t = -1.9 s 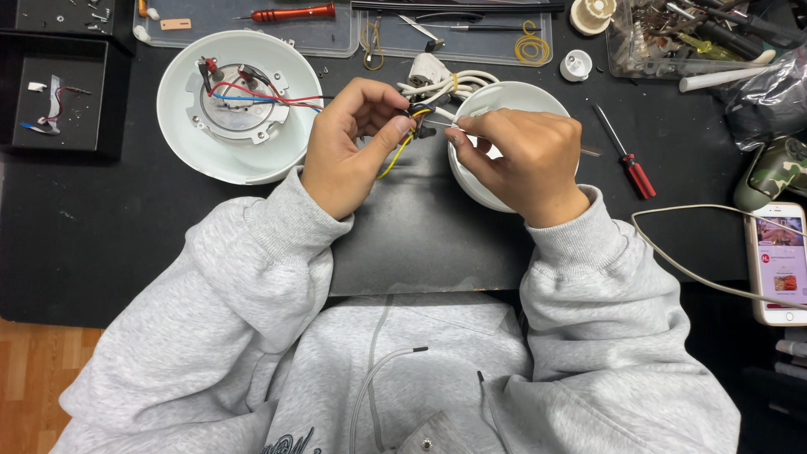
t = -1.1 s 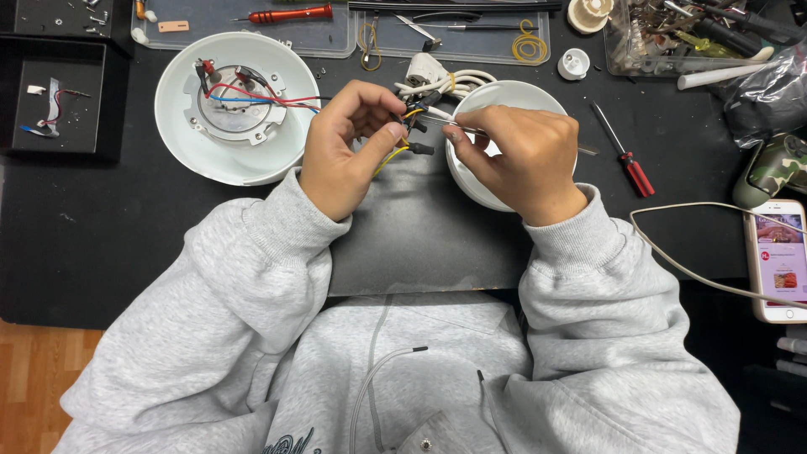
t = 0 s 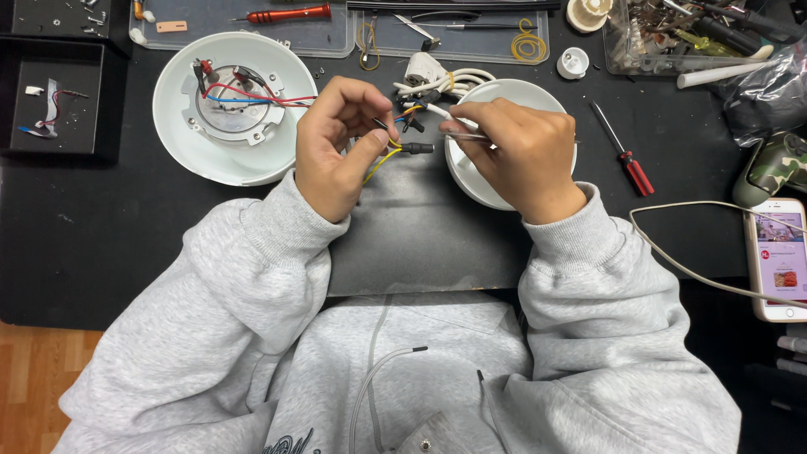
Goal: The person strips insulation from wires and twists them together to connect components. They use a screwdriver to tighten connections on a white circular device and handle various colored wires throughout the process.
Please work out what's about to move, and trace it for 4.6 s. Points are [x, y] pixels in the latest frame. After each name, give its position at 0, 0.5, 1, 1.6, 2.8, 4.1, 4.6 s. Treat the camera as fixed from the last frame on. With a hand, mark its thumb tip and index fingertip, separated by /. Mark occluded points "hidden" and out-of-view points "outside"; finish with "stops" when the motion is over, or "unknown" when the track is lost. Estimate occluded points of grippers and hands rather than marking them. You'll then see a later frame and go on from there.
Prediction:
bundle of colored wires: [403, 126] [408, 122] [413, 124] [418, 125] [423, 146] [424, 138] [420, 131]
left hand: [385, 131]/[382, 109] [395, 126]/[386, 98] [405, 124]/[399, 106] [411, 129]/[399, 117] [428, 148]/[426, 156] [423, 145]/[414, 151] [405, 129]/[395, 129]
right hand: [446, 118]/[458, 114] [452, 116]/[463, 119] [451, 122]/[462, 124] [451, 119]/[464, 125] [433, 146]/[442, 131] [444, 141]/[449, 119] [446, 137]/[453, 117]

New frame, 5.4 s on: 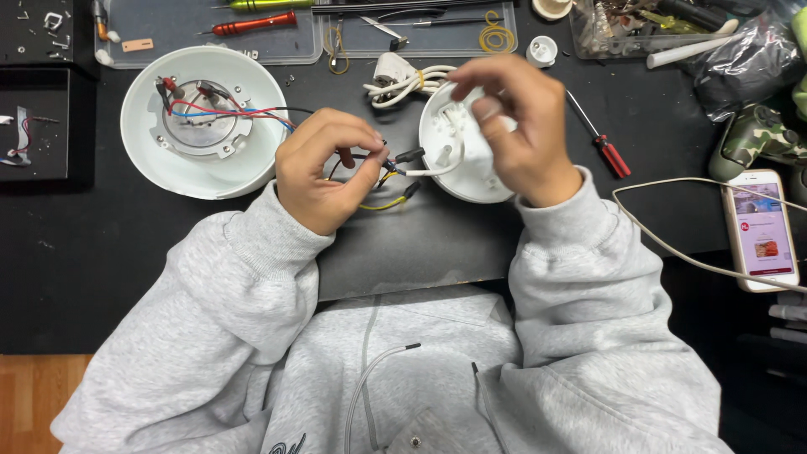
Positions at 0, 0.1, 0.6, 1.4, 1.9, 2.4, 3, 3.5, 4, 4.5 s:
long metal tweezers: [486, 120] [488, 119] [496, 116] [508, 117] stops
right hand: [477, 98]/[455, 79] [534, 77]/[498, 72] [480, 119]/[466, 100] [503, 405]/[515, 395] outside [800, 236]/[779, 213] [798, 240]/[774, 211] [799, 241]/[777, 205] outside/[799, 212] [802, 248]/[786, 206]

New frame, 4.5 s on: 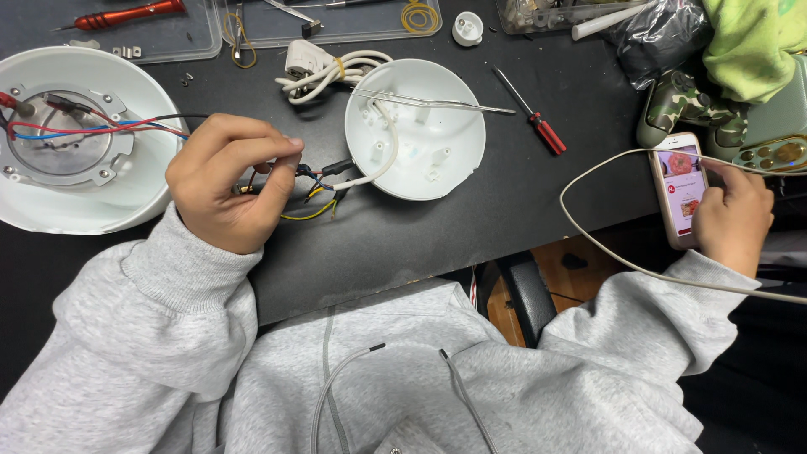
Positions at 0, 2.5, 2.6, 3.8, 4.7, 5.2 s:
left hand: [291, 143]/[296, 145] [317, 157]/[295, 140] [300, 142]/[293, 133] [277, 147]/[294, 133] [255, 117]/[253, 140] [272, 208]/[261, 231]
right hand: [720, 199]/[704, 162] [749, 336]/[792, 367] [632, 353]/[611, 321] [355, 177]/[328, 182] [356, 170]/[334, 166] [358, 168]/[335, 162]

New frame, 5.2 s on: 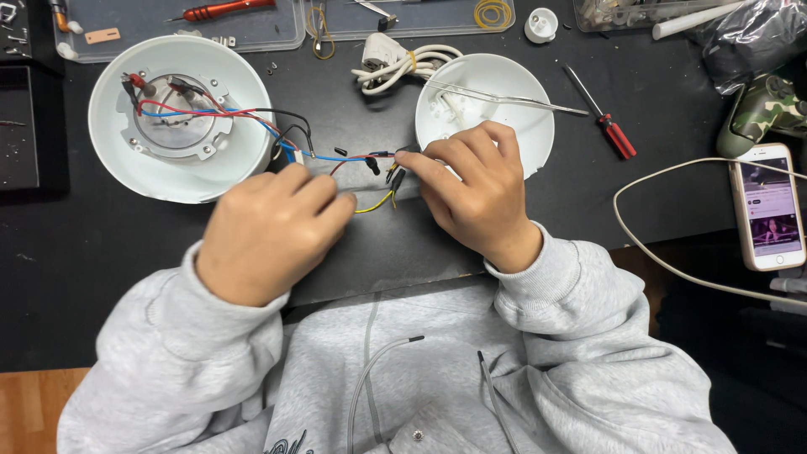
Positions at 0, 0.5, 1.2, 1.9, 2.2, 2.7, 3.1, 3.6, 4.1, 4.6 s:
bundle of colored wires: [375, 166] [380, 161] [382, 163] [387, 172] [388, 170] [388, 166] [388, 159] [397, 150] stops
left hand: [338, 194]/[326, 215] [393, 207]/[394, 209] [422, 239]/[425, 234] [403, 201]/[402, 201] [397, 190]/[401, 188] [400, 184]/[405, 174] [405, 179]/[407, 171] [423, 165]/[416, 158] [421, 158]/[421, 146] [414, 159]/[415, 150]
right hand: [425, 161]/[402, 154] [431, 156]/[402, 152] [425, 163]/[416, 164] [412, 170]/[411, 167] [409, 173]/[410, 171] [407, 168]/[408, 167] [414, 161]/[411, 161] [430, 148]/[420, 151] [435, 150]/[431, 147] [424, 153]/[418, 149]

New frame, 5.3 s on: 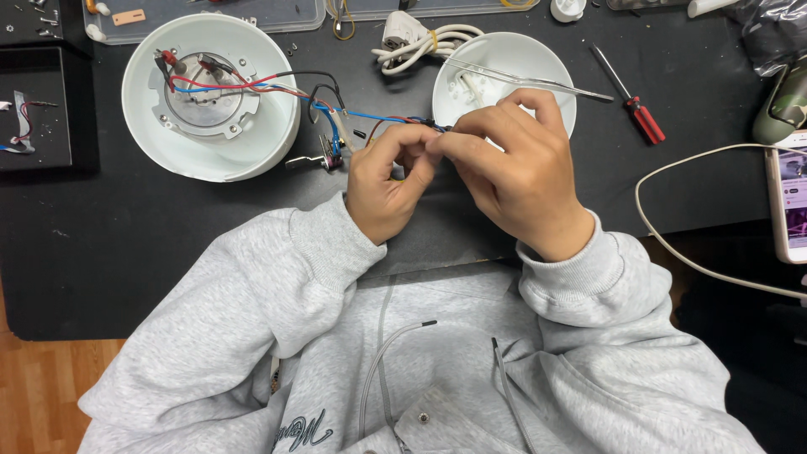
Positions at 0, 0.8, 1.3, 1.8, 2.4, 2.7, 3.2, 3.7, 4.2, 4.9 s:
bundle of colored wires: [422, 131] [424, 140] [421, 139] [421, 139] [427, 140] [426, 140] [427, 141] [427, 145] [421, 151] [428, 152]
right hand: [454, 130]/[435, 141] [454, 134]/[449, 130] [448, 137]/[441, 133] [451, 141]/[431, 133] [452, 146]/[450, 122] [454, 147]/[450, 126] [454, 151]/[455, 132] [451, 157]/[453, 134] [449, 166]/[443, 148] [452, 154]/[444, 165]

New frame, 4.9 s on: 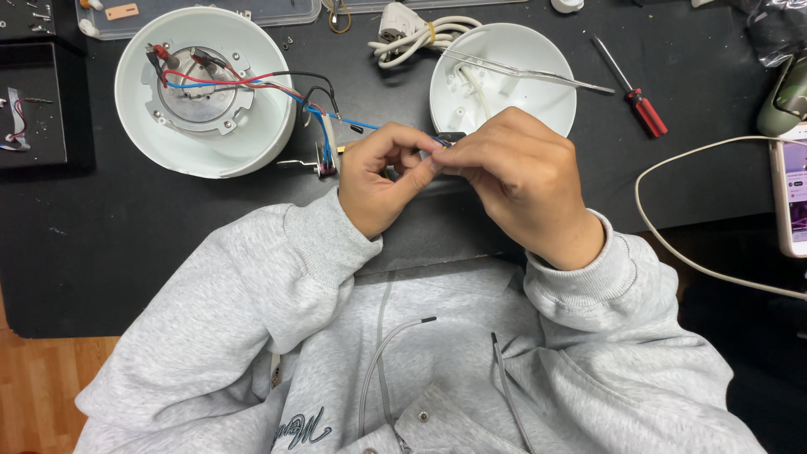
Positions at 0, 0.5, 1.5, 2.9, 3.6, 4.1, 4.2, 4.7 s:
right hand: [450, 149]/[442, 160] [448, 137]/[452, 151] [448, 145]/[447, 152] [462, 140]/[457, 153] [458, 157]/[458, 154] [466, 151]/[464, 155] [467, 150]/[465, 156] [460, 146]/[461, 151]

